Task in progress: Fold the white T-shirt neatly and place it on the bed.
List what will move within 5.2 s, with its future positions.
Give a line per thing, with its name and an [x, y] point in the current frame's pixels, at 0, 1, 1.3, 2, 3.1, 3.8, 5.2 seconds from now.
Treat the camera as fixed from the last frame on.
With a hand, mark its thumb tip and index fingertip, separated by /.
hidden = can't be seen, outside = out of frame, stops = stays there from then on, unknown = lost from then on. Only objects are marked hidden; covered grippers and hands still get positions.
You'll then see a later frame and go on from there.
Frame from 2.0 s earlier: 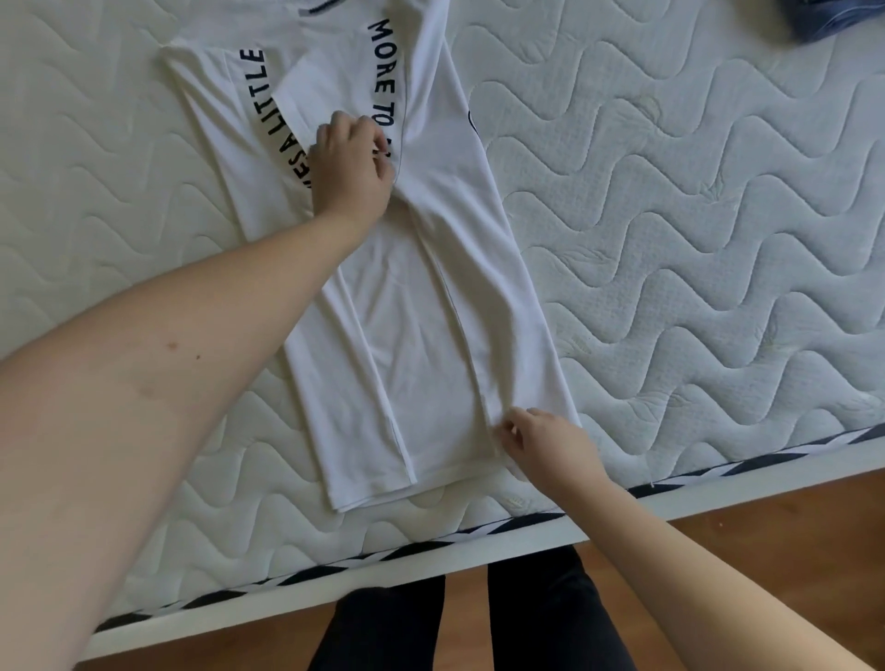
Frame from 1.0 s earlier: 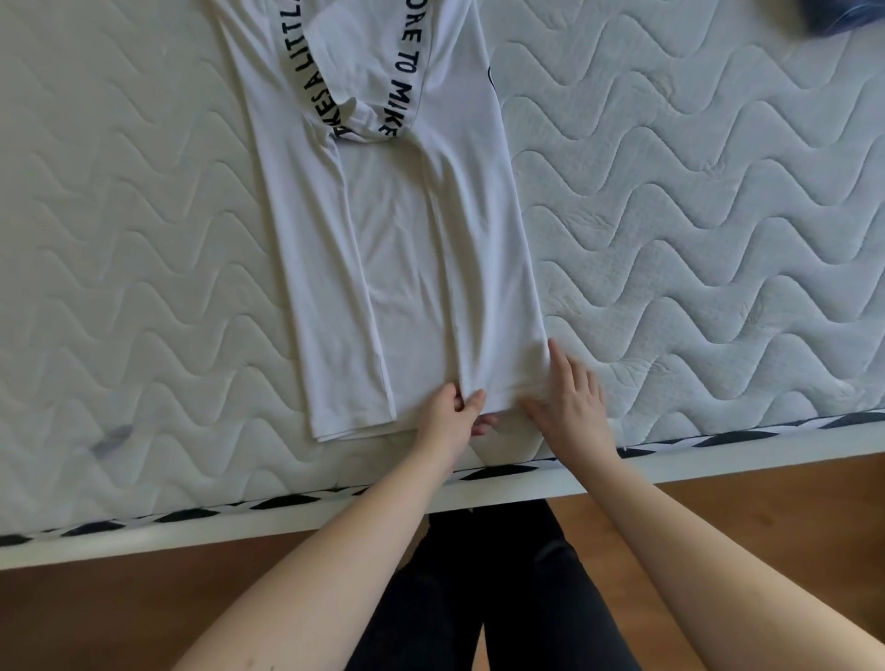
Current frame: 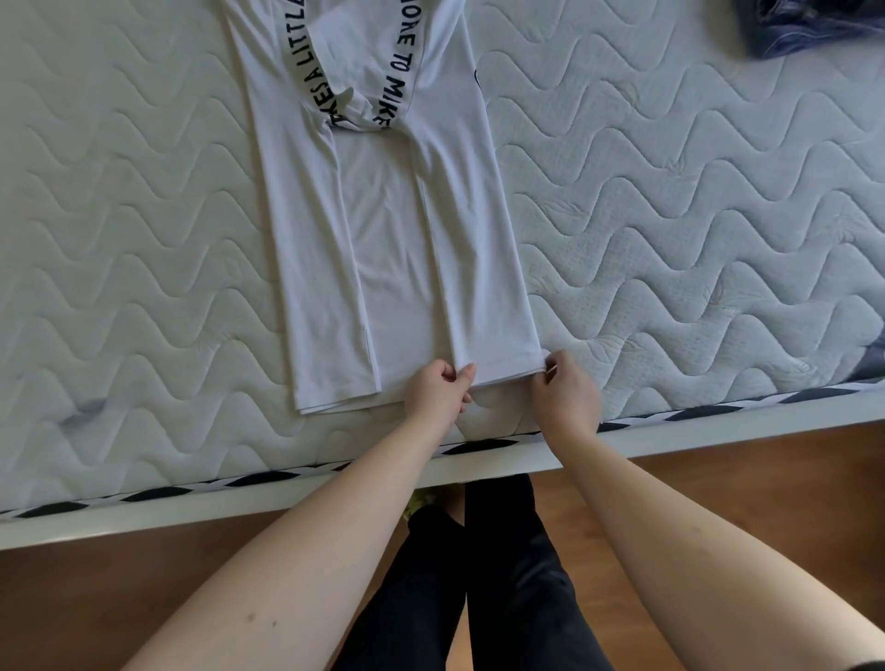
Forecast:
left hand: [469, 362]/[457, 385] [448, 272]/[445, 264] [432, 196]/[404, 159] [422, 5]/outside outside outside [359, 7]/outside
right hand: [545, 375]/[543, 374] [512, 278]/[512, 240] [460, 191]/[458, 153] [455, 78]/[458, 45] [453, 24]/[460, 16] [454, 40]/[464, 23] [423, 16]/[433, 8]

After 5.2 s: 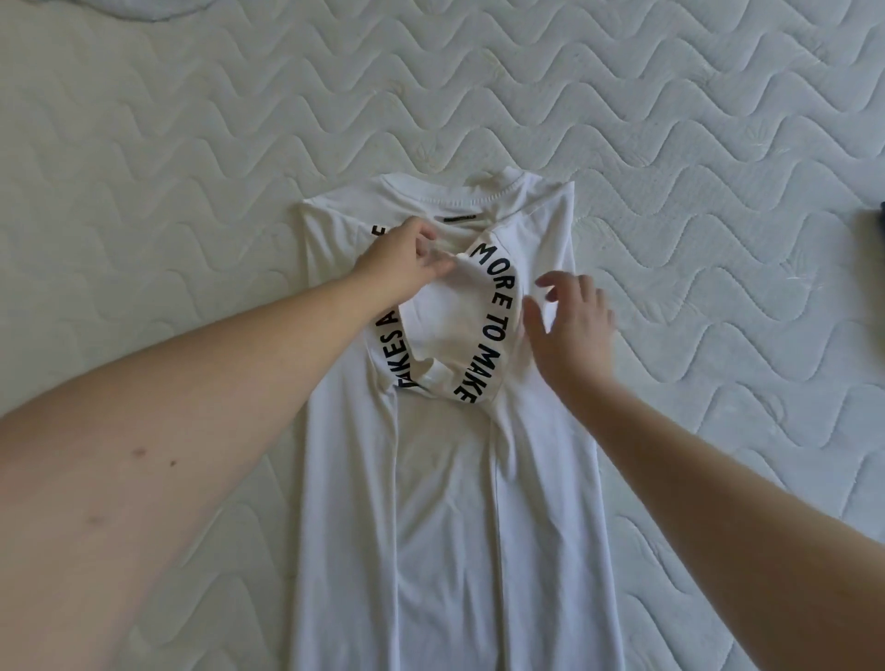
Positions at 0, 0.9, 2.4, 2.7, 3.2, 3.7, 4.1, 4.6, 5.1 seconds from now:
left hand: [453, 264]/[435, 244] [414, 275]/[395, 271] [582, 186]/[573, 193] [582, 226]/[541, 219] [601, 223]/[593, 192] [589, 218]/[593, 169] [509, 291]/[507, 245] [509, 289]/[511, 243] [498, 280]/[501, 236]
right hand: [528, 297]/[540, 283] [446, 428]/[422, 410] [584, 294]/[586, 308] [574, 314]/[595, 338] [576, 343]/[601, 386] [624, 319]/[630, 347] [550, 237]/[576, 195] [578, 189]/[580, 176] [565, 173]/[576, 177]

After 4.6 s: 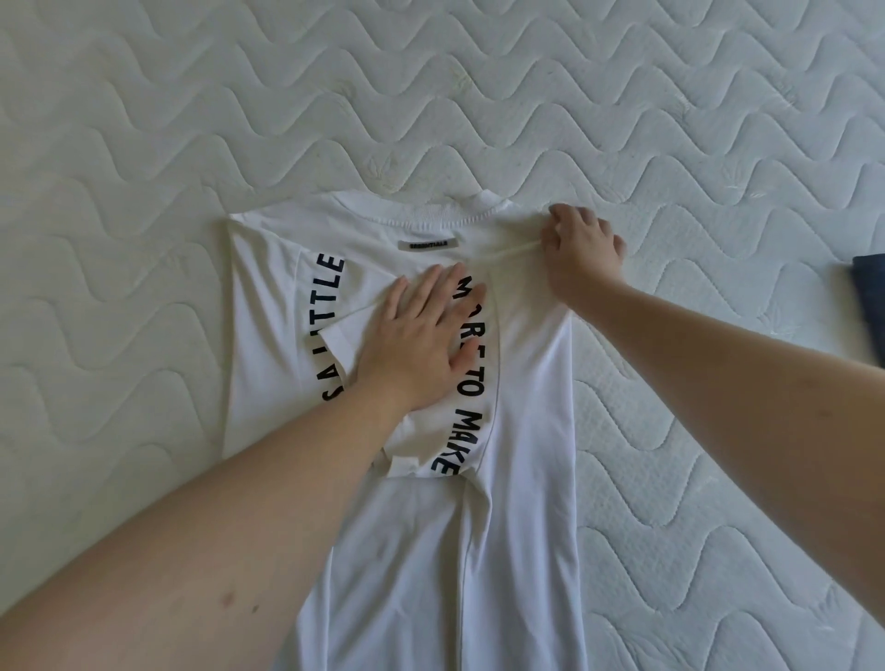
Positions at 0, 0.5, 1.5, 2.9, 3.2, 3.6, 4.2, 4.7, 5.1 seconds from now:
white T-shirt with black lettering: [405, 504] [409, 502] [403, 505] [396, 480] [395, 479] [399, 481] [399, 477] [410, 478] [408, 478]
left hand: [473, 336]/[476, 282] [461, 326]/[465, 273] [426, 272]/[435, 256] [267, 231]/[251, 170] [367, 366]/[365, 319] [210, 244]/[200, 223] [242, 215]/[234, 216] [235, 206]/[250, 209] [249, 214]/[236, 207]
right hand: [552, 224]/[553, 208] [538, 203]/[548, 209] [568, 238]/[554, 225] [491, 261]/[500, 226] [373, 439]/[403, 379] [424, 434]/[406, 398] [399, 477]/[403, 419] [404, 268]/[422, 260] [423, 273]/[442, 273]

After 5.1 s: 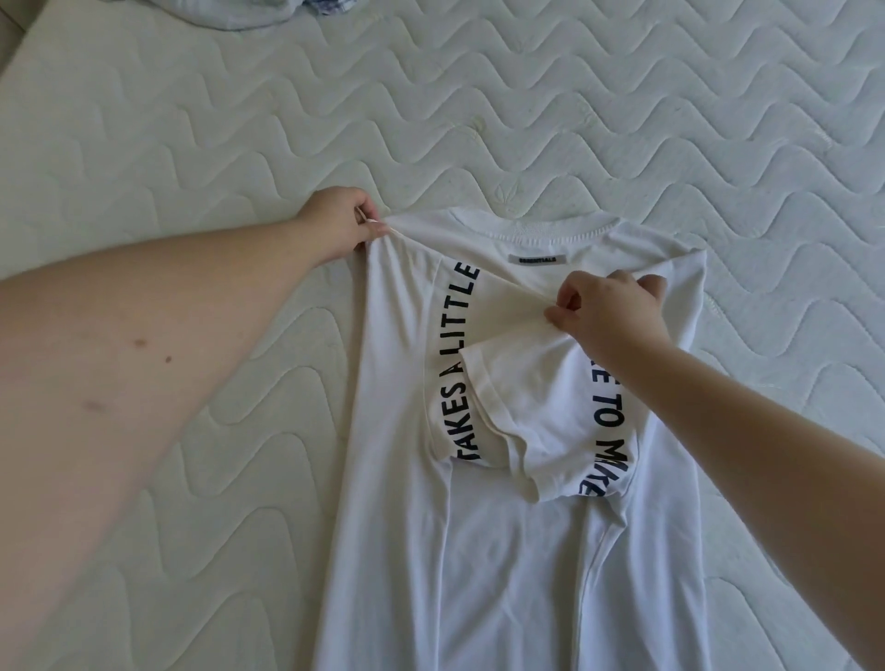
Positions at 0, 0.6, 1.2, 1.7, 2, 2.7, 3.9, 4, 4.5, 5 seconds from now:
white T-shirt with black lettering: [517, 498] [515, 501] [513, 513] [515, 527] [513, 549] [522, 593] [512, 657] [511, 648] outside [516, 663]
left hand: [385, 232]/[373, 225] [536, 351]/[516, 337] [478, 340]/[458, 325] [470, 401]/[448, 370] [501, 640]/[502, 565] outside outside outside outside outside
right hand: [550, 296]/[567, 297] [620, 330]/[638, 287] [577, 465]/[596, 398] [548, 653]/[559, 567] outside outside outside outside outside outside

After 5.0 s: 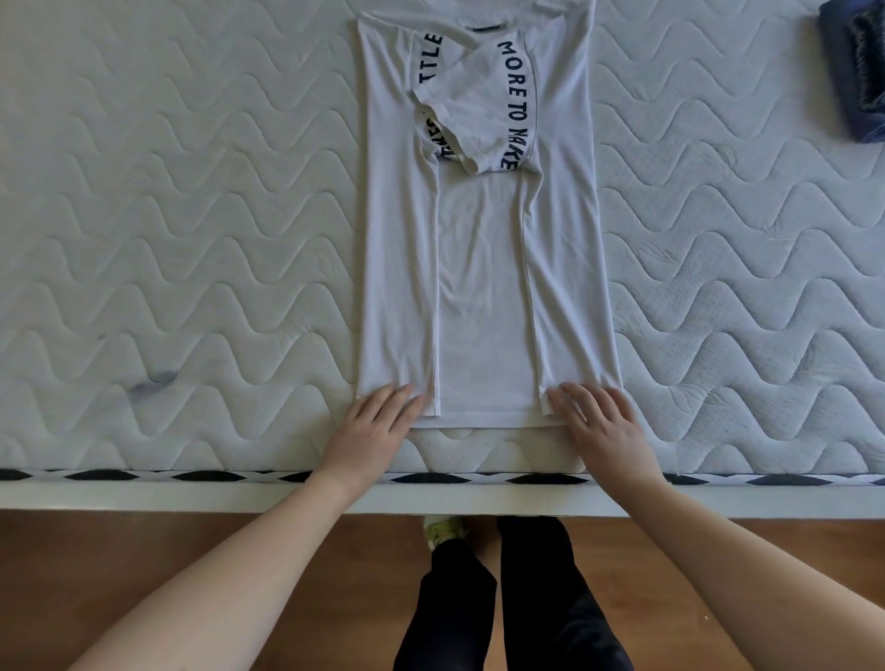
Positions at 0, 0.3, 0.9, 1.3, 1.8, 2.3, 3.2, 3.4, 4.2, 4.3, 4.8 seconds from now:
white T-shirt with black lettering: [483, 205] [482, 207] [504, 281] [563, 444] [536, 345] [512, 251] [504, 256] [503, 263] [516, 143] [527, 59] outside
left hand: [394, 422]/[414, 395] [381, 407]/[402, 398] [338, 527]/[389, 502] outside/[411, 646] [358, 400]/[417, 389] [386, 194]/[400, 208] [408, 152]/[423, 154] [413, 159]/[421, 155] [433, 57]/[440, 35] outside [427, 29]/[452, 36]
right hand: [589, 423]/[559, 388] [598, 403]/[572, 388] [730, 556]/[675, 515] outside [841, 485]/[759, 434] [651, 171]/[631, 179] [575, 141]/[570, 147] [574, 149]/[576, 144] [636, 65]/[647, 45] outside [708, 72]/[710, 36]

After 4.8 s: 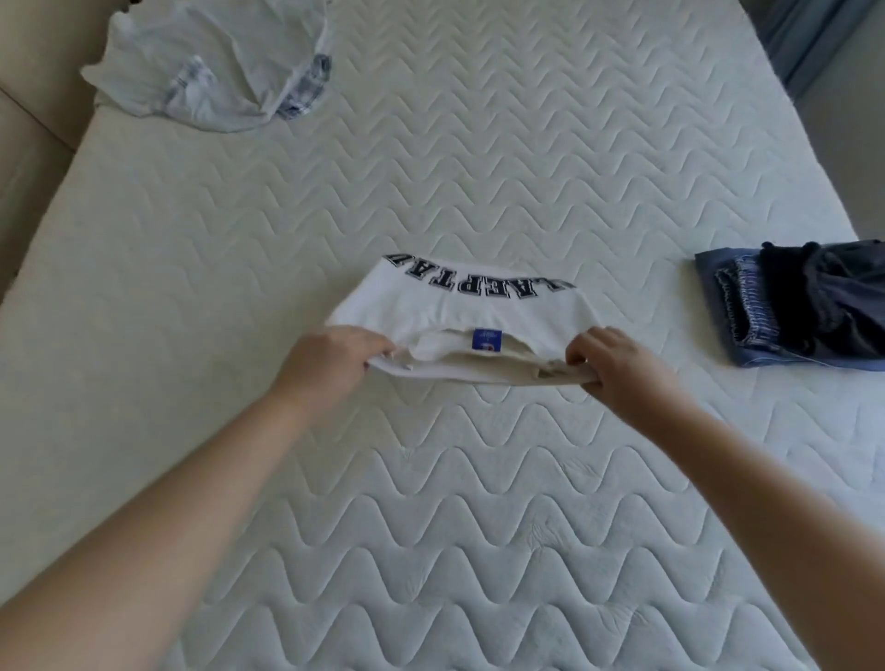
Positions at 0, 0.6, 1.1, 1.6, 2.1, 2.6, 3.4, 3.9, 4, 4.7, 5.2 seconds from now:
white T-shirt with black lettering: [470, 307] [478, 401] [478, 400] [480, 400] [478, 401] [484, 407] [455, 447] [453, 449] [452, 449] [557, 465] [559, 466]
left hand: [363, 364]/[386, 354] [391, 503]/[395, 474] [373, 458]/[361, 451] [370, 461]/[376, 467] [381, 460]/[368, 486] [379, 461]/[380, 456] [349, 453]/[345, 447] [363, 458]/[360, 455] [362, 456]/[354, 449] [483, 395]/[473, 392] [476, 400]/[474, 388]
right hand: [582, 381]/[576, 365] [565, 518]/[559, 492] [574, 471]/[575, 476] [588, 471]/[579, 473] [579, 468]/[588, 478] [575, 494]/[581, 501] [546, 524]/[562, 528] [555, 412]/[567, 411] [561, 412]/[573, 415] [673, 514]/[686, 522] [637, 408]/[643, 406]

